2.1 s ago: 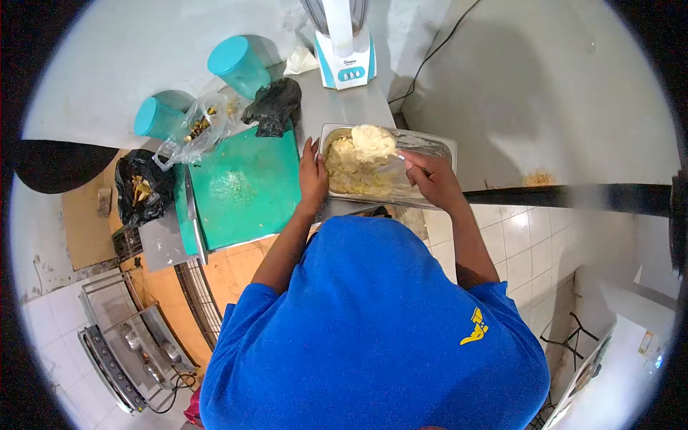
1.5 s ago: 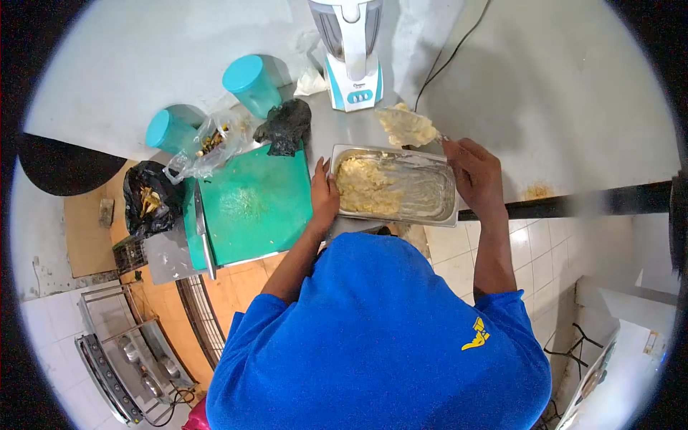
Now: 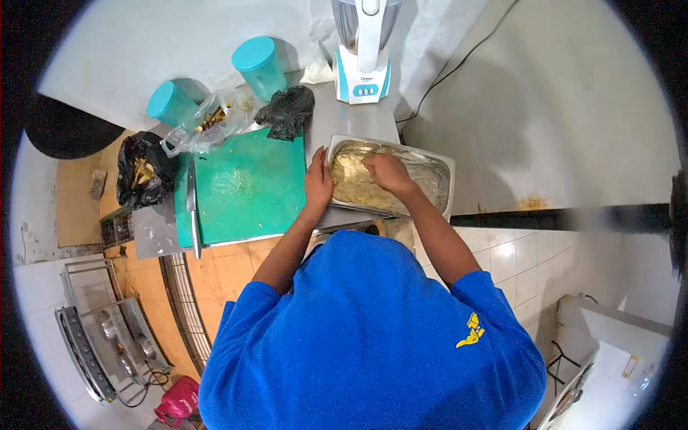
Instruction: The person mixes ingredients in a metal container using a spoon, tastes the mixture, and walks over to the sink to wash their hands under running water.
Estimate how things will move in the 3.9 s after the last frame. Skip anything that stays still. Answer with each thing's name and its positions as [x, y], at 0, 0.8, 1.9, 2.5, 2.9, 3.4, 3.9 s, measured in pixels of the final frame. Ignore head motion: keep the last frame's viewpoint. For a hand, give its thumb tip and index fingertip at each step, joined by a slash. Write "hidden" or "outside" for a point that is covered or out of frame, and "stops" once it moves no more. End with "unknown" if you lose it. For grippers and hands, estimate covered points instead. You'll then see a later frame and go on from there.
metal spoon: [361, 164] [422, 178] [403, 168] [402, 185] [431, 188] [382, 191] [382, 188]
right hand: [369, 167]/[366, 167] [435, 181]/[433, 180] [417, 175]/[412, 172] [414, 190]/[413, 186] [438, 194]/[439, 191] [393, 200]/[392, 197] [396, 196]/[392, 194]

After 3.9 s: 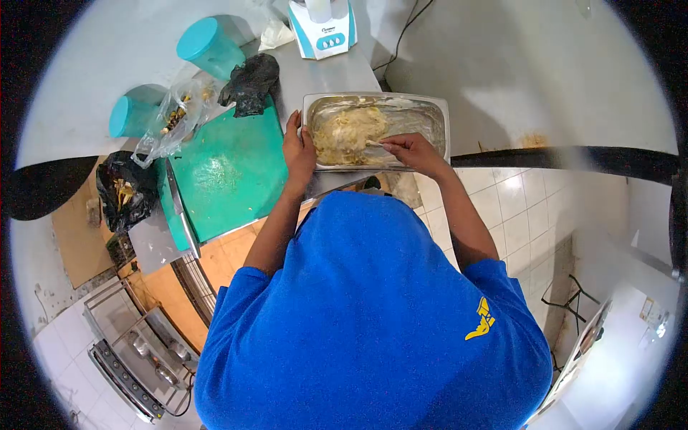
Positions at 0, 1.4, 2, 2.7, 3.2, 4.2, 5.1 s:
metal spoon: [368, 143] [427, 71] [416, 131] [389, 143] [386, 135] [448, 135] [440, 150]
right hand: [385, 149]/[381, 147] [455, 98]/[455, 85] [423, 137]/[424, 134] [399, 147]/[400, 145] [398, 139]/[398, 135] [459, 145]/[453, 133] [451, 164]/[450, 161]

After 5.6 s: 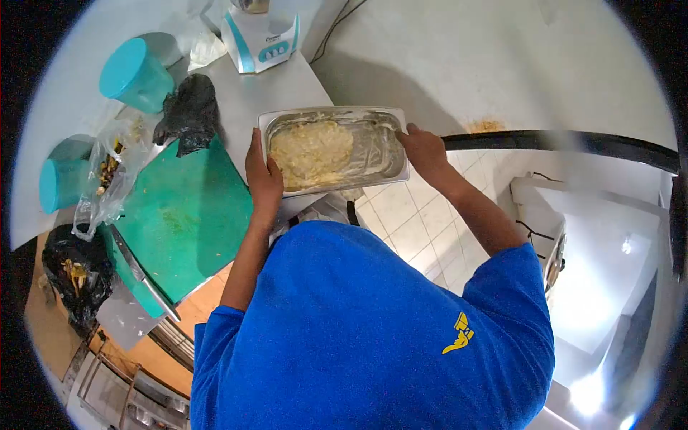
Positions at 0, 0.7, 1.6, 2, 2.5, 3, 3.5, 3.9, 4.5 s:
metal spoon: [393, 131] [388, 124] [383, 129] [399, 133] [397, 153] [398, 158] [395, 136] [395, 134] [396, 163]
right hand: [410, 143]/[403, 136] [404, 138]/[399, 130] [402, 142]/[389, 131] [413, 146]/[408, 135] [417, 160]/[398, 146] [412, 171]/[407, 163] [404, 150]/[402, 144] [406, 144]/[405, 142] [412, 167]/[402, 166]

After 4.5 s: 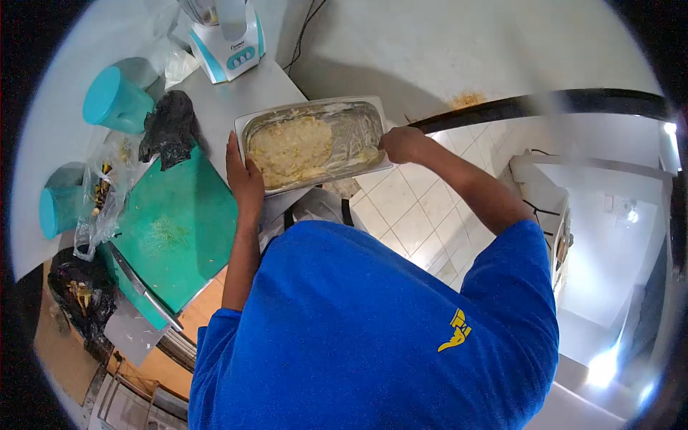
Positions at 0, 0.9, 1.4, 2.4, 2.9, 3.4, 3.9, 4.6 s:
metal spoon: [377, 149] [330, 162] [363, 129] [358, 140] [344, 147] [343, 133] [312, 160] [363, 131]
right hand: [393, 152]/[385, 152] [349, 163]/[335, 165] [374, 138]/[367, 131] [372, 151]/[362, 142] [360, 156]/[350, 147] [351, 145]/[346, 133] [326, 163]/[319, 157] [376, 139]/[371, 133]

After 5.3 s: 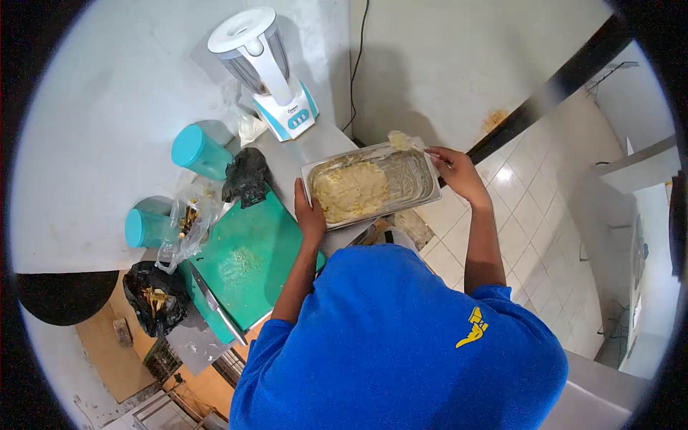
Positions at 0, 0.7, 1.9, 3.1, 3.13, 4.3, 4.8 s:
metal spoon: [421, 148] [429, 120] [389, 152] [407, 177] [407, 178] [370, 192] [370, 192]
right hand: [437, 160]/[430, 151] [449, 144]/[443, 126] [409, 176]/[391, 157] [416, 185]/[415, 172] [416, 187]/[416, 174] [486, 116]/[483, 90] [387, 175]/[389, 158]

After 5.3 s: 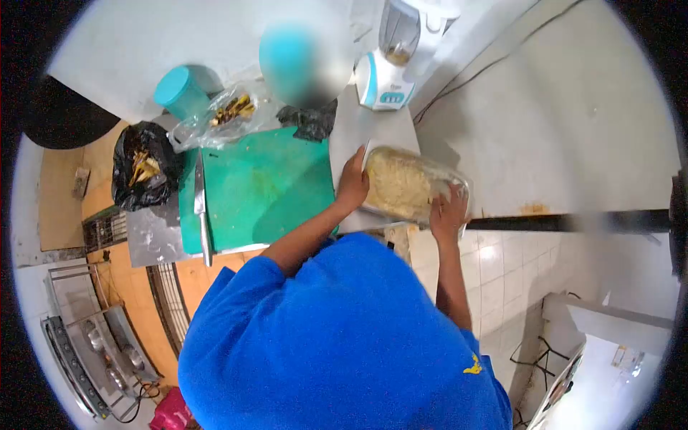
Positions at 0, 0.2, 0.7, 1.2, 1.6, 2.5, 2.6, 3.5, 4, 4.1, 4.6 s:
metal spoon: [443, 196] [443, 196] [477, 211] [489, 220] [490, 207] [475, 192] [458, 186] [413, 161] [429, 183] [444, 185] [448, 185]
right hand: [434, 200]/[444, 192] [434, 203]/[444, 194] [450, 215]/[449, 214] [442, 206]/[444, 204] [455, 207]/[455, 205] [450, 210]/[448, 201] [429, 205]/[426, 193] [406, 173]/[403, 170] [433, 200]/[423, 195] [444, 203]/[436, 199] [438, 199]/[441, 204]

